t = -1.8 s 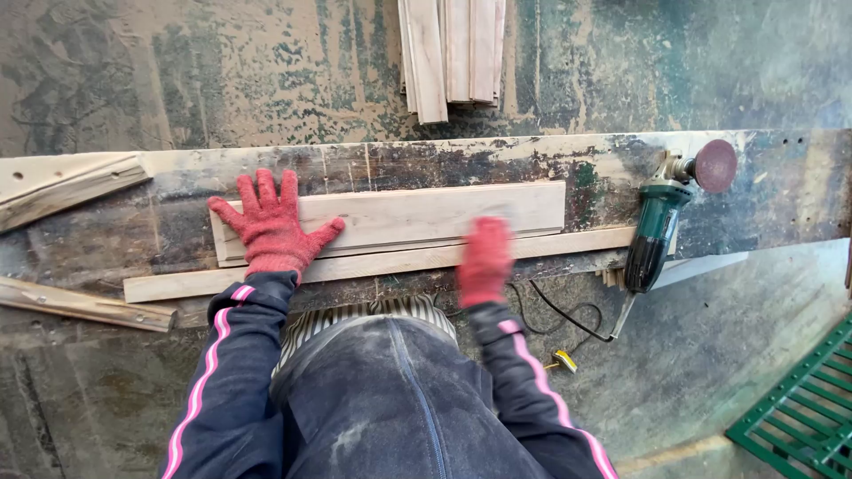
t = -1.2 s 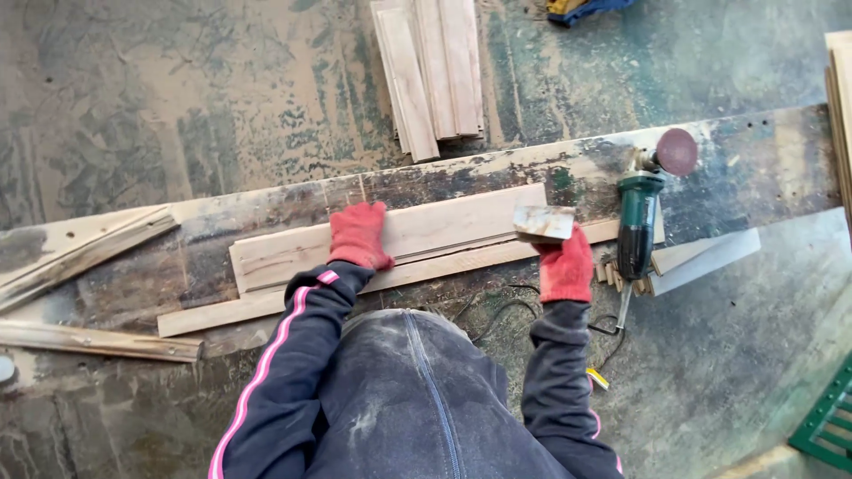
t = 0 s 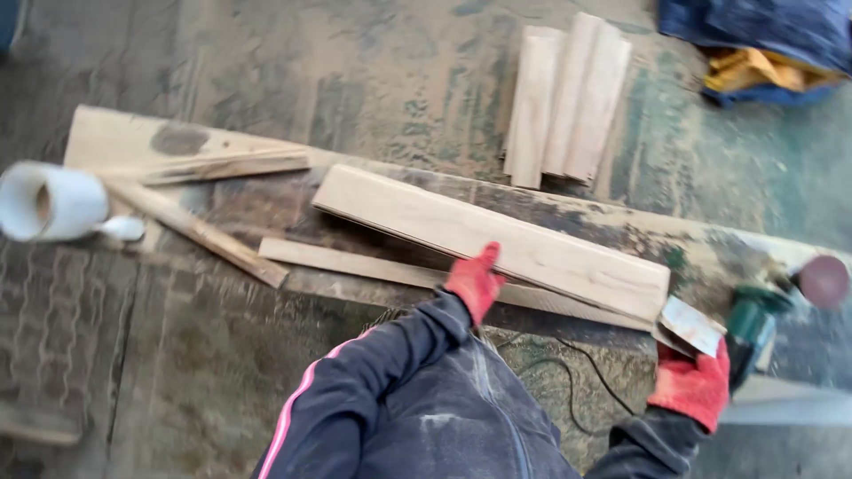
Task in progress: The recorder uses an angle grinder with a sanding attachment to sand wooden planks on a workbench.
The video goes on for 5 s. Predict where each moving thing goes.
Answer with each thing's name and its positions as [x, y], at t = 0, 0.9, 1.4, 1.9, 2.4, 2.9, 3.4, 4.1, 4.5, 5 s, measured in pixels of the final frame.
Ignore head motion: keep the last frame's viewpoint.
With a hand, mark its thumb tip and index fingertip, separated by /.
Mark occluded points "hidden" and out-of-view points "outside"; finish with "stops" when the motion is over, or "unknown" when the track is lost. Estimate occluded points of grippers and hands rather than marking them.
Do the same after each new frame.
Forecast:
pale wooden plank with dark grain streaks: [490, 245] [495, 252] [486, 220] [492, 239] [495, 231] stops
folded whitish sandpaper: [690, 326] [591, 320] [582, 254] [550, 261] [566, 256] hidden hidden hidden hidden hidden
left hand: [492, 247]/[497, 260] [473, 245]/[460, 200] [442, 201]/[409, 180] [416, 199]/[408, 190] [411, 201]/[389, 165] [406, 200]/[390, 168] [404, 198]/[389, 165] [404, 197]/[386, 163] stops
right hand: [700, 351]/[719, 326] [611, 315]/[606, 299] [602, 236]/[599, 232] [577, 243]/[586, 226] [515, 245]/[553, 229] [550, 254]/[586, 236] [579, 255]/[618, 237] [516, 247]/[553, 223] [608, 237]/[648, 231] [513, 245]/[551, 225]

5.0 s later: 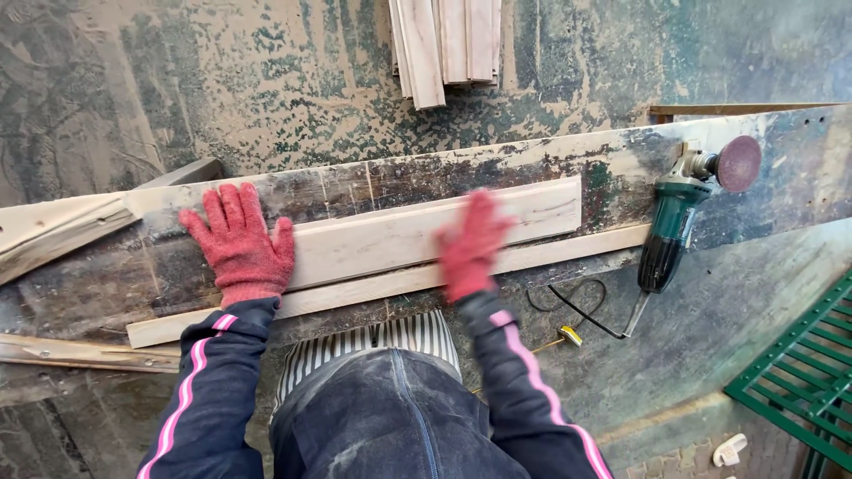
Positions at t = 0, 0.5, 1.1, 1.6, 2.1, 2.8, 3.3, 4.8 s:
folded whitish sandpaper: hidden [490, 245] hidden hidden hidden hidden [465, 240] [500, 227]
left hand: [286, 217]/[245, 183] [284, 217]/[244, 182] [279, 211]/[238, 179] [278, 208]/[238, 174] [277, 205]/[237, 170] [282, 208]/[244, 174] [290, 209]/[248, 171] [265, 289]/[253, 271]
right hand: [442, 225]/[478, 194] [436, 256]/[470, 226] [447, 254]/[448, 217] [501, 229]/[504, 213] [536, 202]/[553, 175] [474, 236]/[512, 207] [449, 237]/[470, 207] [491, 227]/[510, 207]

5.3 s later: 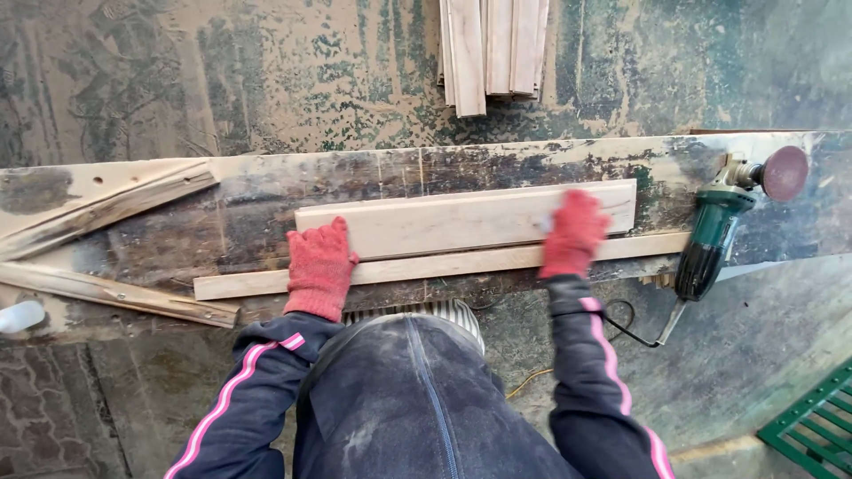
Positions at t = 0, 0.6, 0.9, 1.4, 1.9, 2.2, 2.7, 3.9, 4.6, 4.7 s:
folded whitish sandpaper: [558, 220] [577, 206] [468, 216] [472, 213] [467, 236] [597, 230] [553, 232] [560, 226] [592, 225] [568, 233]
left hand: [354, 253]/[338, 220] [363, 211]/[321, 221] [375, 249]/[363, 209] [376, 251]/[361, 212] [371, 254]/[355, 217] [371, 251]/[355, 215] [374, 251]/[359, 216] [367, 254]/[352, 216] [355, 254]/[342, 216] [356, 250]/[342, 213]
right hand: [562, 214]/[573, 193] [575, 204]/[587, 182] [461, 217]/[460, 193] [456, 225]/[468, 195] [452, 244]/[456, 215] [592, 232]/[605, 211] [542, 243]/[547, 219] [561, 219]/[577, 205] [594, 221]/[605, 209] [565, 232]/[580, 218]

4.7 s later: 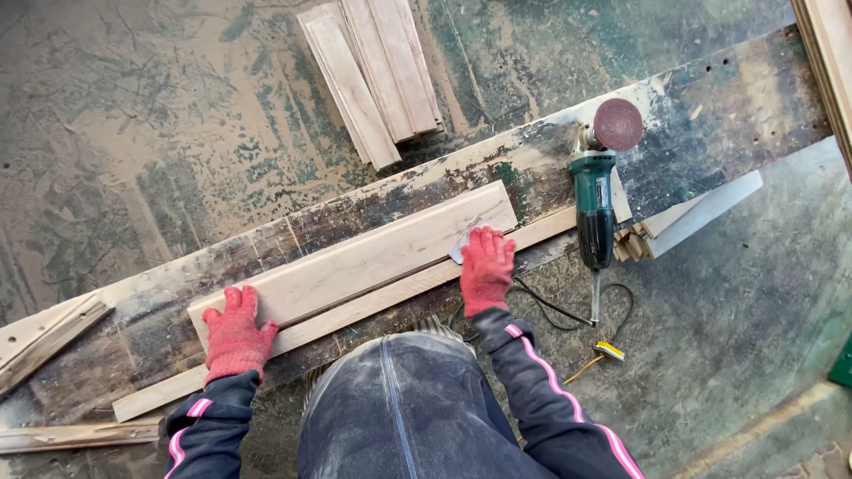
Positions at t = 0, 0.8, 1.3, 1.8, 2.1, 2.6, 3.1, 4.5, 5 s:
pale wooden plank with dark grain streaks: [357, 266] [357, 266] [357, 266] [357, 266] [357, 266] [357, 266] [357, 266] [385, 253] [849, 330]
folded whitish sandpaper: [467, 247] [476, 236] [486, 220] [498, 211] [502, 213] [538, 209] [494, 225] [590, 235] [590, 235]
left hand: [266, 324]/[248, 294] [397, 259]/[385, 224] [393, 245]/[380, 213] [391, 247]/[379, 213] [391, 247]/[380, 214] [394, 251]/[382, 218] [397, 254]/[382, 221] [394, 254]/[372, 230] [688, 331]/[686, 297]
right hand: [462, 247]/[474, 229] [442, 252]/[463, 226] [448, 236]/[470, 220] [467, 227]/[490, 214] [470, 231]/[494, 218] [495, 234]/[519, 214] [477, 239]/[486, 238] [482, 368]/[488, 358] [564, 391]/[583, 358]

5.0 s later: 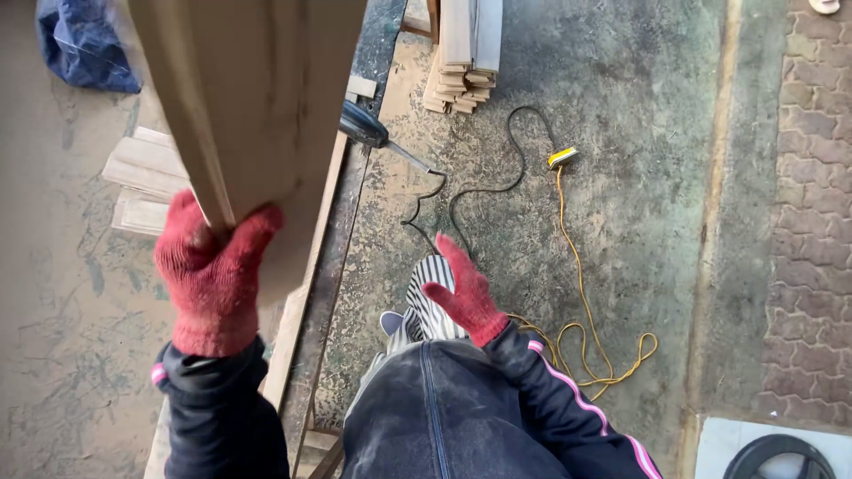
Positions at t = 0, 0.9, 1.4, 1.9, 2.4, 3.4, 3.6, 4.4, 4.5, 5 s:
pale wooden plank with dark grain streaks: [253, 120] [600, 112] [525, 28] [496, 23] stops
tan grooved wooden plank: hidden outside outside outside outside [352, 98] [356, 73] [404, 73] [418, 65] [368, 339]
pale grooved wooden plank: hidden hidden hidden hidden hidden [353, 107] [355, 75] [353, 90] stops
left hand: [292, 215]/[256, 198] [431, 93]/[387, 55] [418, 90]/[397, 55] [407, 98]/[391, 63] [416, 133]/[399, 92] [474, 269]/[455, 268] [459, 352]/[449, 364] [558, 370]/[565, 377] [544, 377]/[552, 386] [514, 405]/[517, 413]
right hand: [422, 290]/[437, 238] [617, 203]/[615, 230] [526, 115]/[519, 136] [523, 100]/[520, 104] [526, 11]/[527, 13] [448, 141]/[442, 136] [440, 124]/[442, 59] [436, 92]/[414, 85] [452, 93]/[421, 83] [474, 268]/[411, 251]

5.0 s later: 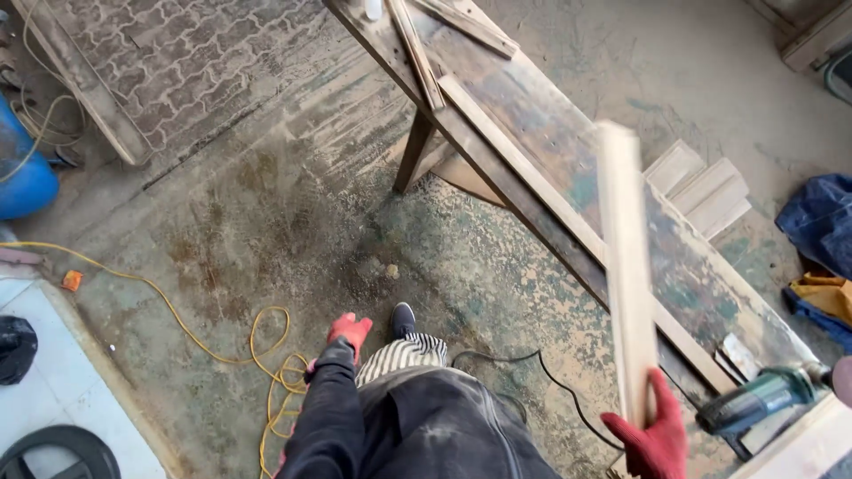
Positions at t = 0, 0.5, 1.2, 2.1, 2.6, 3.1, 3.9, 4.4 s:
green angle grinder with sanding disc: [769, 395] [769, 395] [769, 395] [769, 395] [773, 344] [789, 337] [593, 155] [632, 124]
tan grooved wooden plank: [627, 279] [563, 190] [514, 103] [511, 81] [521, 85] stops
left hand: [367, 323]/[351, 317] [347, 295]/[333, 292] [426, 147]/[406, 140] [494, 106]/[499, 81] [517, 90]/[506, 67] [642, 172]/[622, 168] [553, 182]/[554, 181] [576, 131]/[589, 139]
right hand: [602, 419]/[655, 370] [604, 298]/[625, 238] [557, 165]/[588, 139] [585, 180]/[606, 191] [737, 333]/[798, 346] [777, 316]/[778, 313] [554, 104]/[633, 108] [589, 83]/[672, 81]

